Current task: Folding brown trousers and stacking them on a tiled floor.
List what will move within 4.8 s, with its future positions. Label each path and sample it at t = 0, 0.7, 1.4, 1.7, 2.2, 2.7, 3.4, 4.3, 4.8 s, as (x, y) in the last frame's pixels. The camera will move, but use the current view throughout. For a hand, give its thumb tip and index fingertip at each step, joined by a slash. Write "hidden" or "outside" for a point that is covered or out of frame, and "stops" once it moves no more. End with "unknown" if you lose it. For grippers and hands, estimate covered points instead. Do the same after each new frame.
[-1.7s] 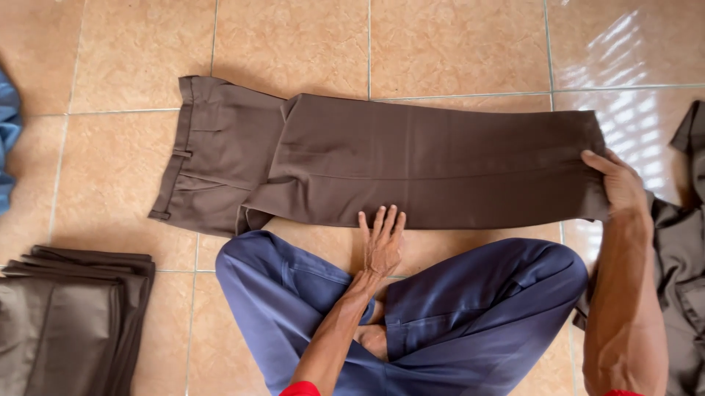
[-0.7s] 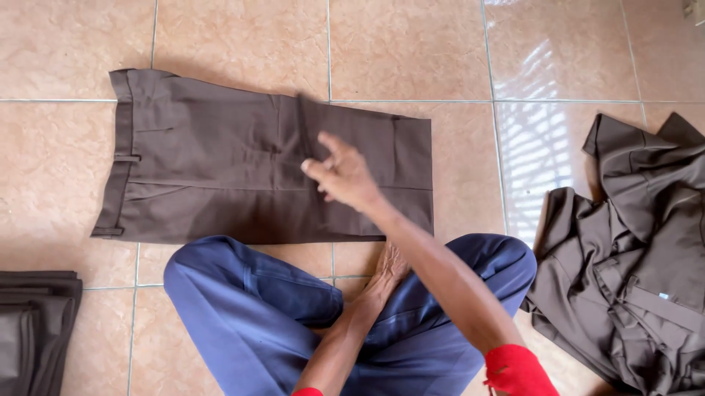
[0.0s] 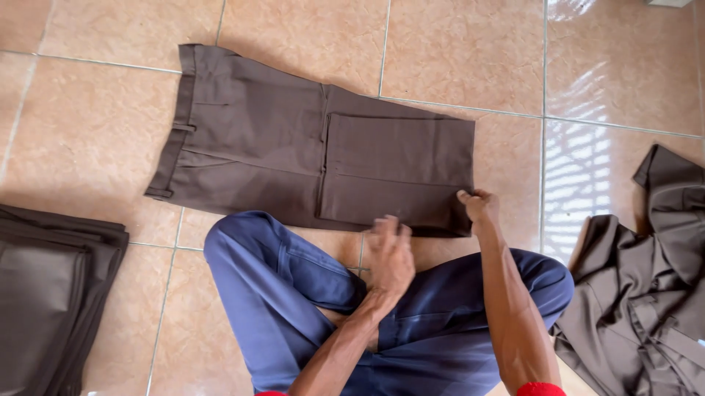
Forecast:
brown trousers: (314, 154) (329, 148) (332, 147) (332, 145) (346, 145) (340, 147) (359, 150) (371, 159) (337, 140)
left hand: (407, 245)/(404, 228) (344, 209)/(330, 200) (348, 204)/(337, 209) (349, 206)/(337, 209) (364, 206)/(350, 186) (364, 205)/(353, 182) (370, 209)/(361, 186) (383, 229)/(378, 212) (412, 231)/(413, 224)
right hand: (459, 191)/(467, 192) (480, 195)/(487, 198) (484, 207)/(486, 204) (486, 210)/(484, 207) (499, 204)/(510, 199) (446, 176)/(464, 156) (505, 171)/(513, 174) (535, 136)/(539, 133) (301, 127)/(323, 110)

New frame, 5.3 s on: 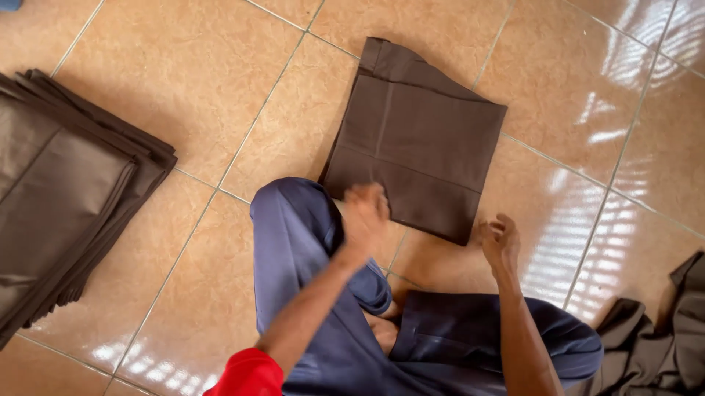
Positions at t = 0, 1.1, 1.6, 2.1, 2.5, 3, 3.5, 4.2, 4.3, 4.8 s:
brown trousers: (416, 145) (445, 150) (452, 154) (470, 141) (470, 141) (470, 141) (465, 151) (459, 180) (455, 190) (477, 348)
left hand: (384, 202)/(382, 193) (354, 157)/(345, 160) (437, 194)/(432, 168) (459, 217)/(456, 187) (468, 212)/(459, 184) (469, 208)/(465, 178) (374, 161)/(353, 145) (395, 197)/(369, 187) (394, 201)/(378, 193) (377, 312)/(382, 305)
right hand: (479, 216)/(496, 213) (472, 231)/(482, 231) (480, 237)/(497, 240) (500, 153)/(521, 140) (520, 115)/(547, 104) (538, 159)/(552, 155) (480, 226)/(497, 230) (502, 235)/(508, 238) (512, 236)/(515, 242) (616, 307)/(608, 279)

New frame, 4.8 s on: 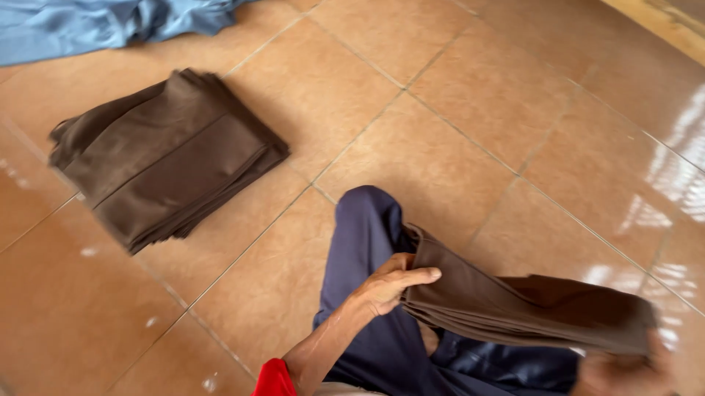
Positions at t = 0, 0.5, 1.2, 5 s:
brown trousers: (523, 308) (416, 306) (153, 157) hidden
left hand: (433, 274)/(436, 274) (316, 323)/(336, 306) (147, 244)/(149, 251) unknown
right hand: (653, 338)/(648, 311) (573, 199)/(562, 181) (275, 147)/(291, 149) outside

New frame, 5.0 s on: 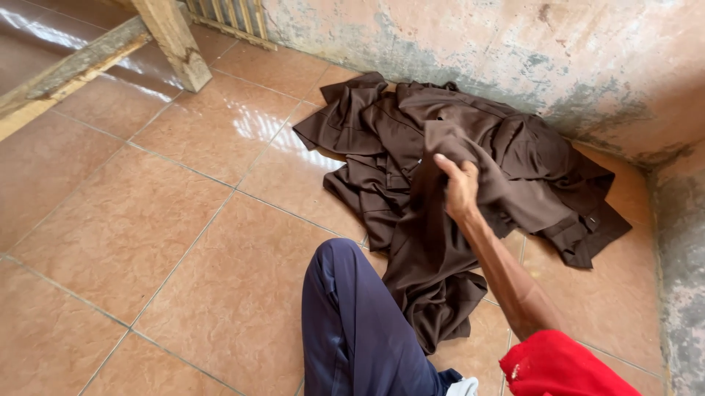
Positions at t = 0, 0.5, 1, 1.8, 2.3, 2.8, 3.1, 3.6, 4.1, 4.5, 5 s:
brown trousers: (454, 204) (214, 276) (259, 317) (167, 323) (211, 317) (212, 306) (204, 310) (188, 314) (187, 316) (182, 311) (100, 373)
right hand: (438, 154)/(447, 160) outside outside/(281, 391) (33, 235)/(51, 235) (263, 328)/(252, 296) (265, 343)/(243, 343) (290, 313)/(276, 301) outside/(217, 384) outside/(219, 378) outside (211, 343)/(150, 344)

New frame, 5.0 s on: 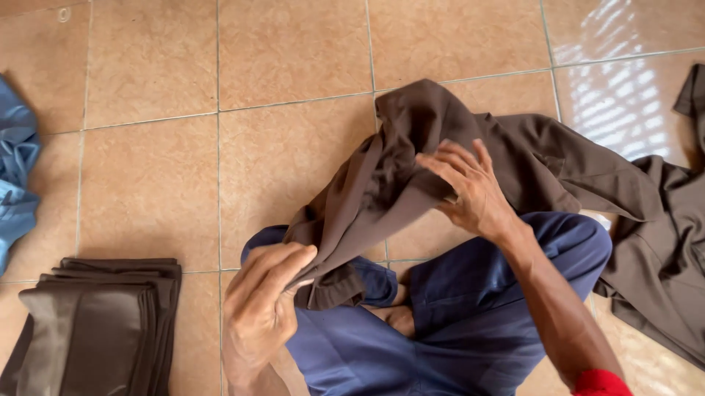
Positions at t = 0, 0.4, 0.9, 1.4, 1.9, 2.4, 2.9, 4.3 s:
brown trousers: (424, 165) (405, 172) (391, 153) (407, 165) (417, 173) (409, 173) (409, 171) (407, 133)
left hand: (300, 277)/(311, 248) (290, 333)/(288, 307) (193, 208)/(216, 198) (233, 221)/(247, 214) (253, 224)/(242, 231) (239, 217)/(227, 217) (240, 218)/(238, 224) (241, 149)/(237, 141)
right hand: (444, 207)/(423, 164) (406, 199)/(396, 188) (474, 88)/(461, 87) (420, 243)/(418, 224) (424, 205)/(420, 191) (419, 208)/(421, 209) (421, 198)/(413, 191) (485, 185)/(477, 168)

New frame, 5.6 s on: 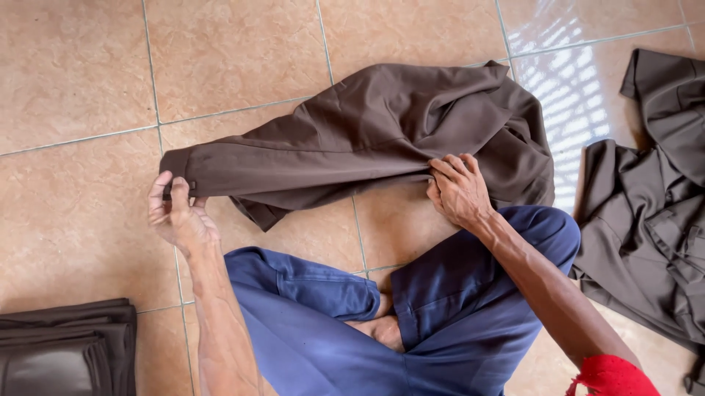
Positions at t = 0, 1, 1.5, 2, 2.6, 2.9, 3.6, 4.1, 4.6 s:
brown trousers: (380, 137) (393, 26) (344, 126) (345, 122) (334, 125) (332, 142) (318, 169) (310, 169) (315, 157)
left hand: (179, 180)/(166, 175) outside (168, 219)/(158, 216) (376, 180)/(377, 150) (290, 159)/(303, 132) (273, 169)/(281, 143) (244, 213)/(246, 189) (246, 215)/(245, 192) (252, 216)/(252, 194)

